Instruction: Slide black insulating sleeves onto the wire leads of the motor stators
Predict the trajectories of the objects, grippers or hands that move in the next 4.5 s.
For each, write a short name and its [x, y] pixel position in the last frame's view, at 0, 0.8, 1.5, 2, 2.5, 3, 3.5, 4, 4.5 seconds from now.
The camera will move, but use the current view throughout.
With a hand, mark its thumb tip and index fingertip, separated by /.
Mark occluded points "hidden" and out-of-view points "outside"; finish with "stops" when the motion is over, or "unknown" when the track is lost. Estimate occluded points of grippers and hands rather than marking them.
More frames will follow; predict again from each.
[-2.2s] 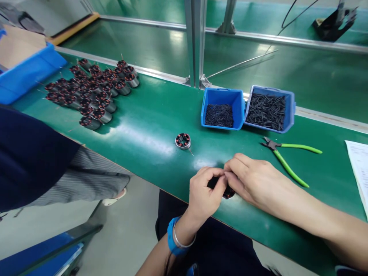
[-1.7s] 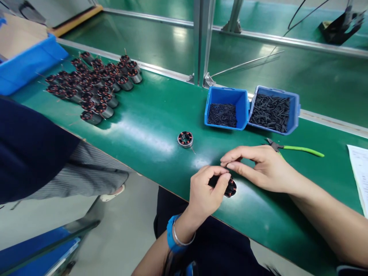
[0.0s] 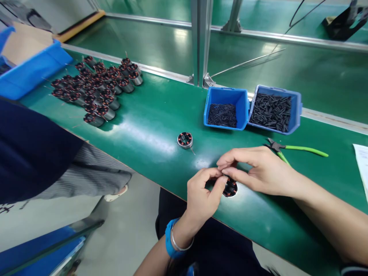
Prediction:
copper-wound motor stator: [185, 140] [185, 140] [211, 158] [211, 162] [212, 162] [216, 164] stops
black insulating sleeve: hidden hidden hidden hidden hidden hidden hidden [245, 123] [222, 147]
left hand: [223, 177]/[223, 175] [225, 192]/[221, 174] [197, 153]/[197, 144] [215, 165]/[199, 141] [203, 163]/[201, 164] [220, 169]/[209, 152] [217, 159]/[217, 153] [221, 155]/[223, 152] [222, 155]/[223, 153]
right hand: [225, 170]/[219, 169] [235, 180]/[237, 182] [207, 170]/[204, 153] [205, 157]/[210, 157] [213, 164]/[212, 158] [211, 154]/[212, 159] [254, 114]/[255, 111] [250, 118]/[245, 121] [223, 144]/[222, 149]

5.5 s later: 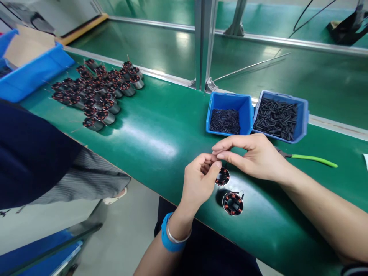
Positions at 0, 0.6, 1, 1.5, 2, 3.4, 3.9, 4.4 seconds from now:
copper-wound motor stator: [232, 203] [232, 203] [232, 203] [232, 203] [232, 203] [263, 154] hidden hidden
copper-wound motor stator: [222, 176] [219, 175] [217, 175] [221, 172] [227, 171] [261, 134] hidden hidden
bunch of motor stators: [101, 114] [101, 114] [101, 114] [101, 114] [101, 114] [101, 114] [95, 104] [105, 116]
left hand: [219, 161]/[220, 163] [218, 165]/[217, 164] [215, 167]/[214, 166] [217, 166]/[217, 164] [218, 166]/[218, 166] [172, 174]/[171, 165] [118, 110]/[98, 99] [92, 112]/[90, 113]
right hand: [220, 154]/[213, 153] [269, 113]/[267, 112] [271, 113]/[269, 111] [225, 161]/[208, 149] [223, 162]/[204, 150] [257, 162]/[232, 155] unknown

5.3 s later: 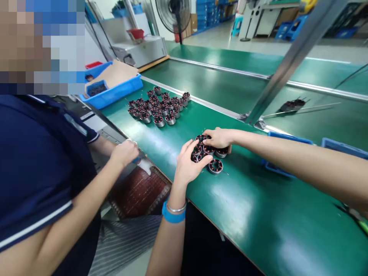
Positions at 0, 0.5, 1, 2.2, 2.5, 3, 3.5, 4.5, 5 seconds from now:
copper-wound motor stator: [216, 166] [216, 166] [216, 166] [274, 224] [259, 218] [258, 222] [267, 228] [272, 231] [272, 231]
bunch of motor stators: [207, 149] [220, 191] [207, 178] hidden hidden hidden hidden hidden hidden
left hand: [209, 156]/[198, 140] [235, 213]/[226, 185] [222, 209]/[219, 199] [294, 247]/[300, 230] [288, 236]/[282, 219] [282, 236]/[288, 224] [291, 239]/[293, 224] [293, 237]/[296, 225] [292, 236]/[296, 225]
right hand: [200, 142]/[202, 135] [197, 218]/[186, 195] unknown

